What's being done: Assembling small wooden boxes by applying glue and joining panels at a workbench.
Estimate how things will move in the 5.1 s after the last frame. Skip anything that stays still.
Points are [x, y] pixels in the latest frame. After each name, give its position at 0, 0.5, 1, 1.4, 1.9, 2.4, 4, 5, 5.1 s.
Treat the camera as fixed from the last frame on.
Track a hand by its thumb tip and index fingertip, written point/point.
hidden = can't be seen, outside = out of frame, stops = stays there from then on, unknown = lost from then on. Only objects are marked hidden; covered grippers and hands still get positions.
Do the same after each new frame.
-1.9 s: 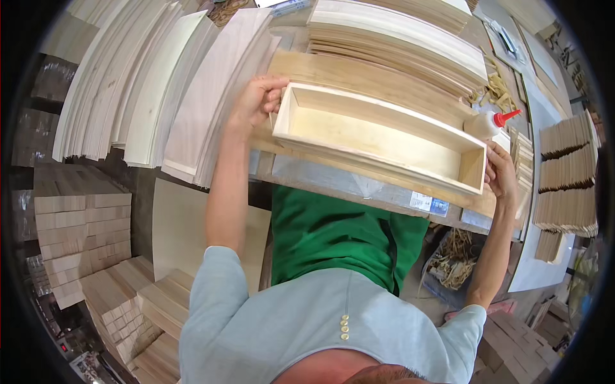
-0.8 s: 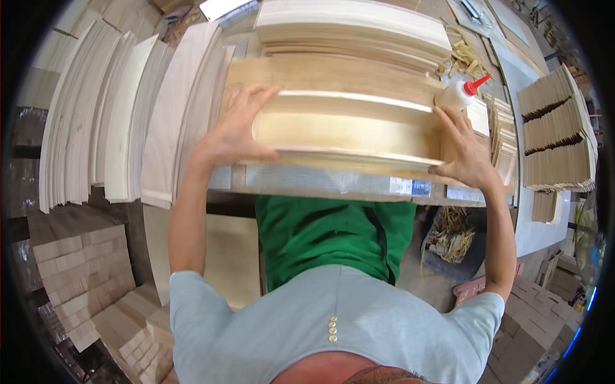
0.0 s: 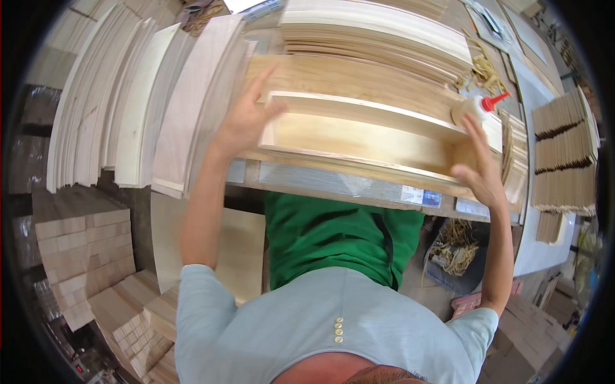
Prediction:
long open wooden box: [370, 134] [367, 138] [377, 143] [383, 141] [370, 131] [299, 172] [189, 334] [161, 340] [161, 340]
left hand: [295, 122]/[285, 72] [272, 97]/[282, 95] [261, 90]/[273, 91] [250, 91]/[262, 87] [345, 206]/[347, 188] [343, 266]/[311, 224] [166, 354]/[154, 353] [310, 19]/[296, 15] [301, 21]/[286, 9]
right hand: [444, 178]/[457, 123] [477, 148]/[478, 129] [476, 135]/[465, 132] [483, 136]/[468, 132] [441, 128]/[440, 108] [411, 169]/[401, 148] [286, 231]/[280, 218] [459, 53]/[466, 58] [463, 53]/[471, 53]

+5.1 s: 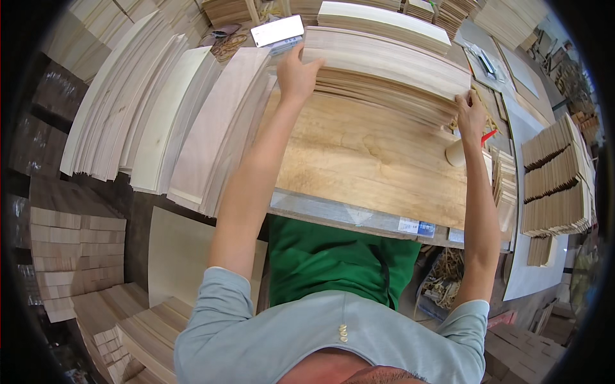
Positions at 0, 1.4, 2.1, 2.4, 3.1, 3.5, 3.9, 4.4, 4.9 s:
long grooved wooden side panel: [386, 60] [363, 187] stops
long grooved wooden side panel: [386, 67] [364, 141] stops
white glue bottle with red nozzle: [458, 152] [458, 152] [458, 152] [465, 147] [388, 182] [390, 169] [401, 129] [362, 99] [337, 90]
left hand: [321, 63]/[308, 50] [304, 198]/[293, 146] unknown
right hand: [458, 97]/[466, 96] [423, 218]/[441, 183] [462, 162]/[483, 153] [452, 151]/[469, 145] [399, 198]/[412, 154] [410, 184]/[403, 160] [415, 134]/[410, 120] [369, 101]/[373, 88] [337, 96]/[347, 79]

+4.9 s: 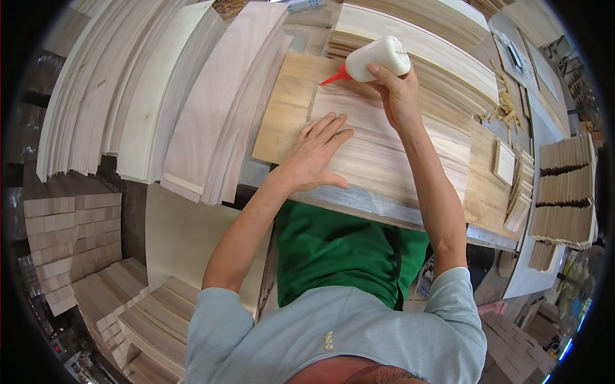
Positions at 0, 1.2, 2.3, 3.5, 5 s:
white glue bottle with red nozzle: [375, 60] [457, 99] [502, 152] [434, 131] [508, 172]
right hand: [371, 66]/[381, 48] [452, 105]/[462, 87] [505, 155]/[504, 138] [427, 139]/[439, 115] [510, 170]/[510, 166]

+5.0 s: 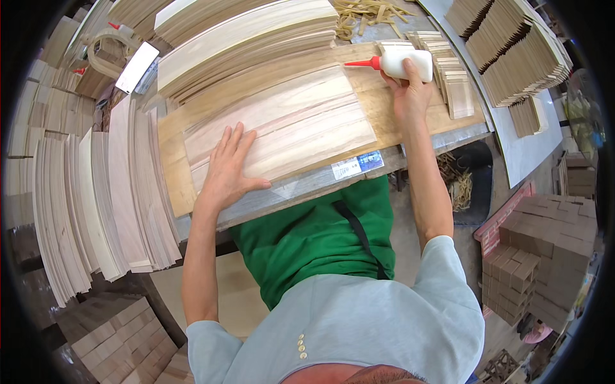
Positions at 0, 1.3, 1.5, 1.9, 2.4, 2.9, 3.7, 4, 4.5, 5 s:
white glue bottle with red nozzle: [404, 64] [424, 102] [431, 116] [438, 127] [200, 119] [151, 184] [150, 145] [148, 130] [153, 106] [305, 4]
right hand: [407, 61]/[410, 57] [428, 101]/[430, 91] [435, 115]/[437, 105] [446, 129]/[444, 117] [219, 112]/[216, 83] [176, 176]/[165, 156] [172, 136]/[164, 118] [168, 123]/[161, 103] [169, 101]/[167, 79] outside

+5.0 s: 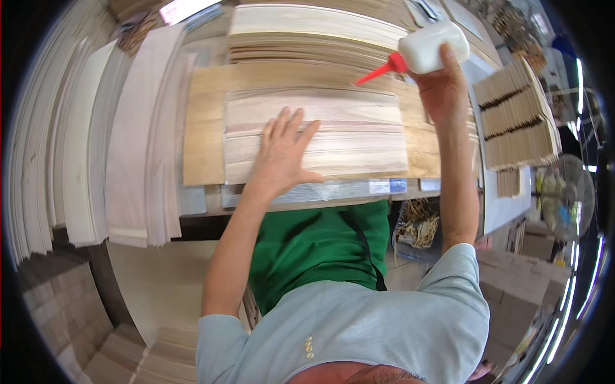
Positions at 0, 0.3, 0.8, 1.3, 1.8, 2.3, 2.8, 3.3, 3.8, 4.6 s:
white glue bottle with red nozzle: [430, 49] [437, 83] [427, 98] stops
thin pinkish plywood sheet: [136, 134] [136, 134] [133, 109] [133, 100] [358, 168] [353, 126] [344, 126] [331, 124] [354, 125] [331, 128]
right hand: [448, 47]/[429, 33] [434, 92]/[438, 71] [404, 96]/[400, 85] [396, 130]/[396, 105] [418, 142]/[415, 132] [408, 125]/[409, 119] [409, 125]/[409, 117] [408, 127]/[408, 118] [445, 125]/[455, 120] [437, 121]/[458, 114]

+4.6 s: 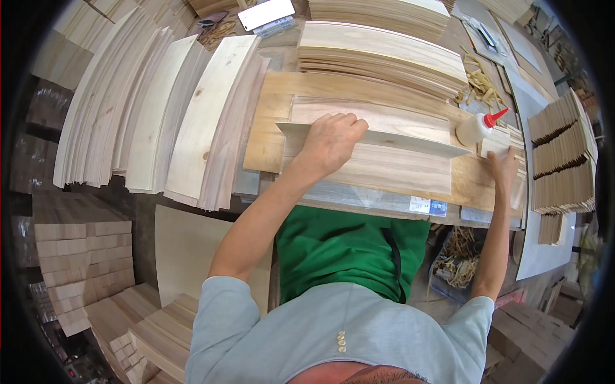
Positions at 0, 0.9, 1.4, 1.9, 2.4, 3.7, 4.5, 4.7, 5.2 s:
thin pinkish plywood sheet: [377, 138] [378, 139] [377, 138] [392, 137] [392, 136] [388, 136] [378, 139] stops
small square wooden end panel: [495, 144] [497, 145] [495, 144] [491, 150] [510, 166] [459, 172] stops
small square wooden end panel: [493, 145] [493, 145] [493, 145] [493, 145] [493, 145] [493, 145] [491, 146] [491, 145] [513, 199]
left hand: [359, 136]/[358, 130] [360, 136]/[359, 131] [360, 136]/[358, 131] [355, 134]/[355, 128] [356, 133]/[357, 126] [354, 131]/[355, 123] [364, 155]/[366, 121] [366, 174]/[369, 142] [407, 232]/[415, 198]
right hand: [489, 152]/[509, 148] [491, 155]/[514, 150] [493, 156]/[513, 152] [495, 161]/[509, 159] [520, 177]/[522, 170] [460, 174]/[469, 161] [478, 152]/[498, 146] [478, 150]/[499, 145] [519, 232]/[511, 192]

